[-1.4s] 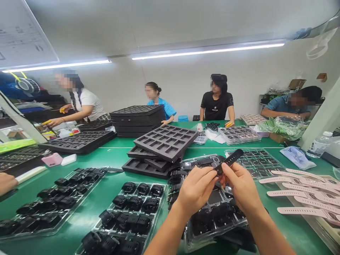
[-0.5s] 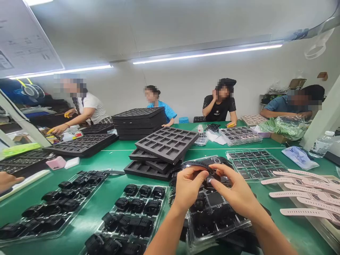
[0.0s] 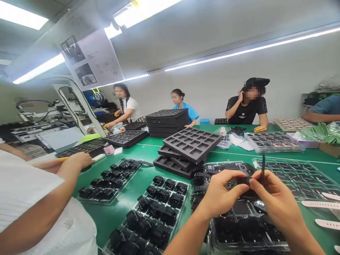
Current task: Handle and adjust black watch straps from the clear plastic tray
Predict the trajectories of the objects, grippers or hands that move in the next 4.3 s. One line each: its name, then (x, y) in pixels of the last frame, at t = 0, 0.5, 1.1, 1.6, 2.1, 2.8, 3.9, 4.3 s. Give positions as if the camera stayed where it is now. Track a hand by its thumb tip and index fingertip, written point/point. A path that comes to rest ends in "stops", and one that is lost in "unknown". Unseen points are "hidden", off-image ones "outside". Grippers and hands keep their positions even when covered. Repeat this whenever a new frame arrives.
black smartwatch with strap: (246, 183) (241, 179) (247, 179) (245, 180) (240, 177) (242, 178) (247, 183) (255, 195)
left hand: (249, 188)/(246, 177) (244, 184)/(245, 175) (242, 186)/(242, 176) (241, 185)/(241, 175) (240, 185)/(239, 172) (245, 187)/(242, 171) (238, 183)/(249, 178) (242, 191)/(247, 191)
right hand: (249, 181)/(252, 182) (247, 178)/(244, 179) (257, 177)/(247, 173) (257, 178)/(247, 179) (247, 179)/(244, 176) (249, 182)/(248, 179) (242, 179)/(243, 179) (252, 180)/(257, 173)

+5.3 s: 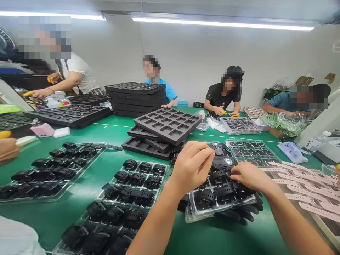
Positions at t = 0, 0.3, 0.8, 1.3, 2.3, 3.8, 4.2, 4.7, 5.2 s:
black smartwatch with strap: (227, 161) (231, 161) (224, 155) (253, 156) (256, 148) (283, 157) (309, 167) (269, 156) (281, 149)
left hand: (212, 156)/(216, 156) (214, 156)/(219, 157) (206, 144)/(208, 139) (212, 162)/(223, 150) (213, 149)/(222, 149) (236, 166)/(237, 164) (242, 174)/(238, 182) (229, 165)/(232, 160) (227, 165)/(235, 161)
right hand: (230, 174)/(232, 177) (232, 170)/(237, 170) (217, 169)/(214, 156) (240, 152)/(231, 152) (240, 152)/(228, 150) (232, 158)/(225, 161) (247, 147)/(240, 148) (233, 154)/(231, 148) (236, 154)/(230, 159)

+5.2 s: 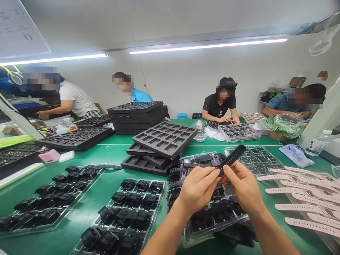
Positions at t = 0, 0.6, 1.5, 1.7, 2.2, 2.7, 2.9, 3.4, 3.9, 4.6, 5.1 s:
black smartwatch with strap: (220, 169) (215, 168) (222, 175) (226, 177) (222, 173) (223, 174) (221, 176) (216, 178) (222, 178) (213, 199) (213, 200)
left hand: (216, 178)/(222, 173) (214, 175)/(220, 173) (225, 184)/(221, 167) (228, 193)/(226, 170) (222, 180)/(220, 169) (221, 182)/(219, 172) (221, 182)/(219, 172) (218, 183)/(218, 174) (218, 185)/(217, 176) (214, 201)/(213, 194) (214, 204)/(214, 192)
right hand: (223, 166)/(220, 171) (219, 172)/(214, 170) (229, 165)/(222, 165) (239, 162)/(231, 162) (242, 167)/(243, 150) (230, 174)/(226, 162) (229, 175)/(223, 174) (225, 175)/(217, 175) (227, 181)/(225, 178) (219, 196)/(215, 199) (221, 196)/(217, 195)

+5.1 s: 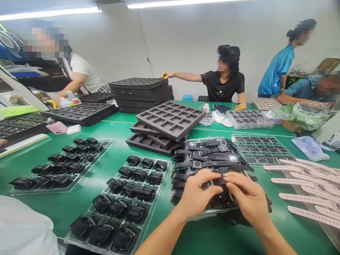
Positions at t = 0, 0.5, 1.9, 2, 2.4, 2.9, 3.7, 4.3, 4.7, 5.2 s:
black smartwatch with strap: (220, 186) (221, 185) (237, 206) (244, 206) (242, 171) hidden hidden hidden hidden hidden
black smartwatch with strap: (197, 164) (197, 164) (197, 164) (197, 164) (197, 164) (197, 164) (209, 161) (213, 172) (216, 177) (223, 174)
left hand: (221, 190)/(222, 178) (222, 190)/(221, 180) (215, 196)/(221, 204) (204, 188)/(210, 197) (194, 167)/(198, 167) (181, 167)/(185, 168) (182, 165)/(184, 163) (202, 157)/(204, 152) (210, 175)/(221, 164) (224, 185)/(223, 171)
right hand: (229, 183)/(225, 182) (227, 184)/(223, 186) (230, 198)/(231, 196) (244, 189)/(245, 187) (238, 172)/(235, 168) (203, 167)/(202, 166) (202, 149)/(205, 143) (230, 176)/(228, 173) (221, 168)/(219, 168) (225, 169)/(227, 164)

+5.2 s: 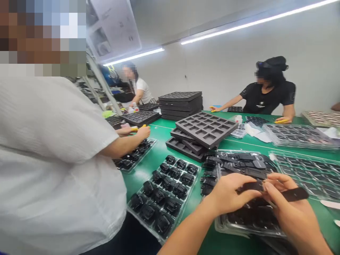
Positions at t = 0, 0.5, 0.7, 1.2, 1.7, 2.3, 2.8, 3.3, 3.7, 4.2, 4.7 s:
black smartwatch with strap: (260, 187) (255, 183) (259, 189) (262, 180) (258, 190) (264, 198) (266, 205) (269, 202) (258, 190) (266, 190) (255, 188)
left hand: (261, 198)/(260, 184) (251, 181)/(251, 174) (256, 185)/(258, 181) (269, 184)/(265, 173) (264, 191)/(266, 190) (267, 187)/(266, 194) (271, 195)/(269, 203) (272, 194)/(271, 207) (263, 192)/(263, 185) (257, 196)/(271, 193) (257, 190)/(265, 189)

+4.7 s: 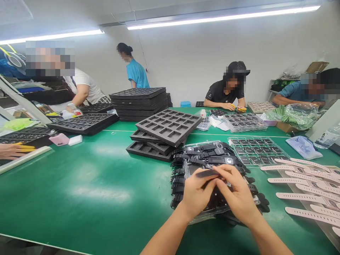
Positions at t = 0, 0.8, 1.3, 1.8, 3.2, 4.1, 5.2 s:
black smartwatch with strap: (214, 177) (221, 174) (216, 175) (216, 178) (212, 183) (211, 183) (214, 192)
left hand: (215, 179)/(221, 176) (218, 183)/(217, 167) (216, 179)/(216, 169) (215, 187)/(212, 175) (216, 189)/(213, 177) (210, 185)/(211, 176) (209, 193)/(214, 186)
right hand: (218, 179)/(212, 173) (223, 173)/(224, 171) unknown

